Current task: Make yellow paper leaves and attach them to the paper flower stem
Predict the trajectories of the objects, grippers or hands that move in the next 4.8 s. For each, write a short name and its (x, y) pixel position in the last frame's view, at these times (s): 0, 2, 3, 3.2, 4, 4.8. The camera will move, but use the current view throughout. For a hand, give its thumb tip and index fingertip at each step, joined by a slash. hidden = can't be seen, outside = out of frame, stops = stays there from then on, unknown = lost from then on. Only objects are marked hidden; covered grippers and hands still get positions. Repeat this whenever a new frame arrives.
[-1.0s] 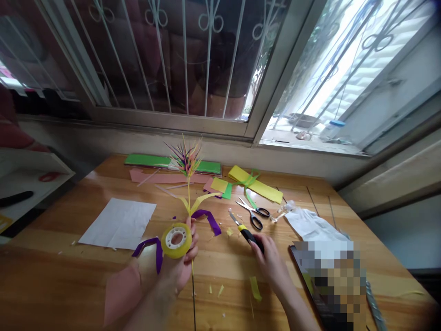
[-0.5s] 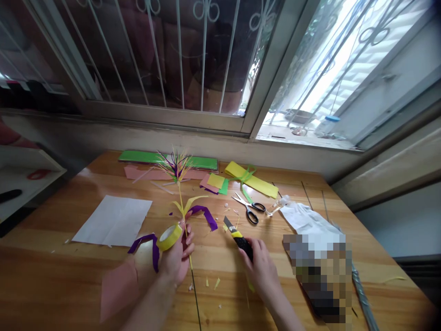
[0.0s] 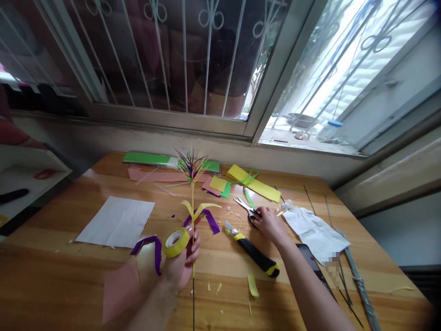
multicolored paper flower with yellow leaves: (193, 206) (201, 208) (206, 211) (208, 209) (218, 211) (212, 211)
yellow tape roll: (177, 242) (192, 226) (189, 221) (190, 221) (203, 224) (194, 224)
black-handled scissors: (250, 211) (204, 232) (230, 256) (237, 240) (234, 219) (254, 219)
left hand: (196, 228)/(197, 230) (202, 238)/(192, 230) (208, 245)/(197, 220) (208, 245)/(196, 219) (216, 246)/(203, 218) (211, 242)/(198, 217)
right hand: (255, 218)/(257, 211) (198, 238)/(200, 234) (222, 256)/(234, 288) (239, 250)/(246, 241) (243, 217)/(248, 216) (255, 224)/(258, 228)

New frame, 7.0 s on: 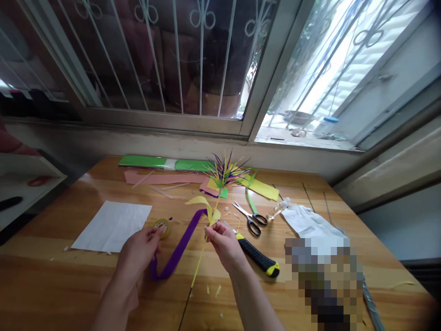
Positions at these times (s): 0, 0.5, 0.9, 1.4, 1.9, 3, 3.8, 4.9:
multicolored paper flower with yellow leaves: (216, 207) (221, 211) (217, 207) (221, 215) (211, 215) (215, 229) (198, 214) (202, 211)
right hand: (205, 227)/(209, 234) (201, 235)/(201, 237) (245, 223)/(224, 223) (224, 227)/(217, 233) (227, 220)/(223, 230) (237, 231)/(235, 238) (246, 229)/(242, 226) (238, 196)/(233, 196)

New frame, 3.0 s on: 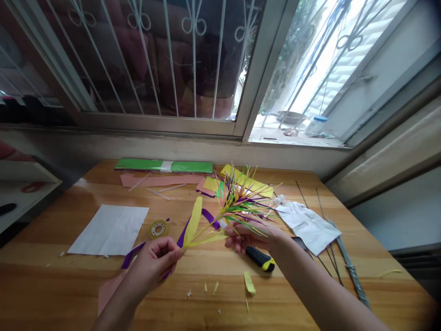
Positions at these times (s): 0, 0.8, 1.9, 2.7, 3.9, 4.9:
multicolored paper flower with yellow leaves: (210, 226) (194, 213) (197, 210) (203, 195) (213, 197) (198, 200)
left hand: (186, 247)/(173, 260) (184, 239)/(175, 251) (190, 237)/(184, 251) (207, 218)/(206, 225) (223, 224)/(228, 231) (204, 229)/(209, 235)
right hand: (231, 226)/(229, 234) (240, 225)/(237, 222) (231, 194)/(227, 194) (208, 232)/(204, 235) (221, 235)/(218, 233) (212, 240)/(206, 230)

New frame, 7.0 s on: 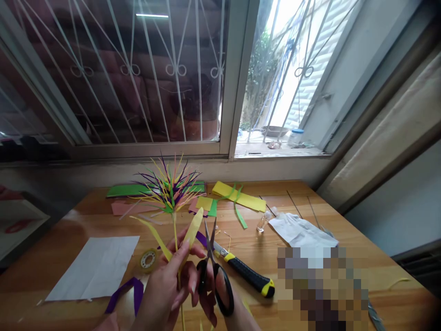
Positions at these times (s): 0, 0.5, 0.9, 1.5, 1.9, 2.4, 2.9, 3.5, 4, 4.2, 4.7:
multicolored paper flower with yellow leaves: (175, 232) (179, 234) (183, 233) (186, 231) (185, 231) (184, 232) (169, 230) (174, 230) (177, 220) (176, 218) (179, 223)
black-handled scissors: (211, 260) (210, 253) (211, 250) (212, 248) (211, 246) (210, 245) (227, 237) (207, 291) (191, 304) (188, 305) (211, 248)
left hand: (194, 242)/(197, 239) (199, 244)/(209, 245) (200, 245)/(205, 251) (206, 246)/(199, 226) (205, 244)/(201, 228) (202, 243)/(202, 268) (184, 236)/(197, 234) (184, 226)/(194, 218) (182, 220)/(168, 212) (181, 219)/(177, 219) (187, 228)/(187, 231)
right hand: (216, 266)/(191, 287) (210, 251)/(192, 283) (210, 247)/(198, 275) (206, 246)/(205, 272) (205, 246)/(207, 270) (206, 242)/(201, 267) (214, 246)/(206, 251) (177, 313)/(195, 305) (174, 298)/(188, 301) (174, 305)/(185, 307) (205, 255)/(212, 266)

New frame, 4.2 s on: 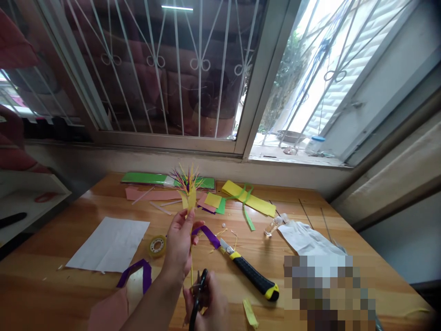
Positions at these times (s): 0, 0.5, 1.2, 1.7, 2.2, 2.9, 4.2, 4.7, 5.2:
multicolored paper flower with yellow leaves: (190, 210) (195, 214) (203, 214) (203, 214) (203, 215) (212, 219) (210, 217) stops
black-handled scissors: (198, 292) (226, 242) (222, 235) (222, 232) (225, 229) (236, 238) (234, 235) (235, 236) (238, 232)
left hand: (197, 210)/(191, 210) (203, 220)/(201, 223) (212, 221)/(211, 227) (214, 220)/(211, 225) (213, 221)/(210, 224) (223, 225)/(219, 226) stops
right hand: (182, 290)/(192, 294) (218, 248)/(223, 260) (212, 240)/(214, 249) (213, 237)/(217, 250) (216, 230)/(217, 246) (225, 243)/(229, 250) (225, 236)/(224, 249) (226, 238)/(225, 250) (228, 231)/(231, 248)

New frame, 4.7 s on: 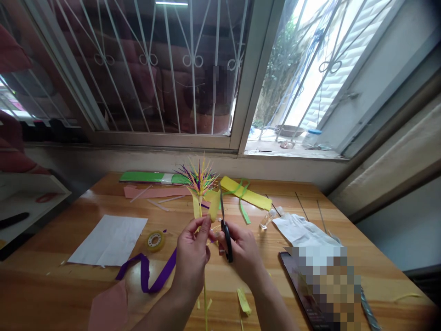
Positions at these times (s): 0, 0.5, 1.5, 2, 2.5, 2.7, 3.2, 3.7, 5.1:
multicolored paper flower with yellow leaves: (201, 210) (200, 210) (191, 201) (204, 200) (205, 204) (206, 205) (208, 206) (209, 205) (219, 201)
black-handled scissors: (225, 227) (228, 223) (244, 231) stops
left hand: (212, 217)/(212, 222) (210, 217)/(210, 220) (201, 219)/(183, 201) (178, 212)/(165, 194) (198, 212)/(205, 213) (196, 212)/(205, 210) (199, 215)/(204, 214) (200, 219)/(197, 208) (175, 201)/(168, 191)
right hand: (216, 230)/(216, 241) (219, 223)/(222, 239) (226, 243)/(221, 240) (227, 232)/(224, 236) (228, 235)/(225, 240) (229, 234)/(225, 241) (228, 237)/(225, 245) (230, 237)/(226, 245) (236, 234)/(231, 240)

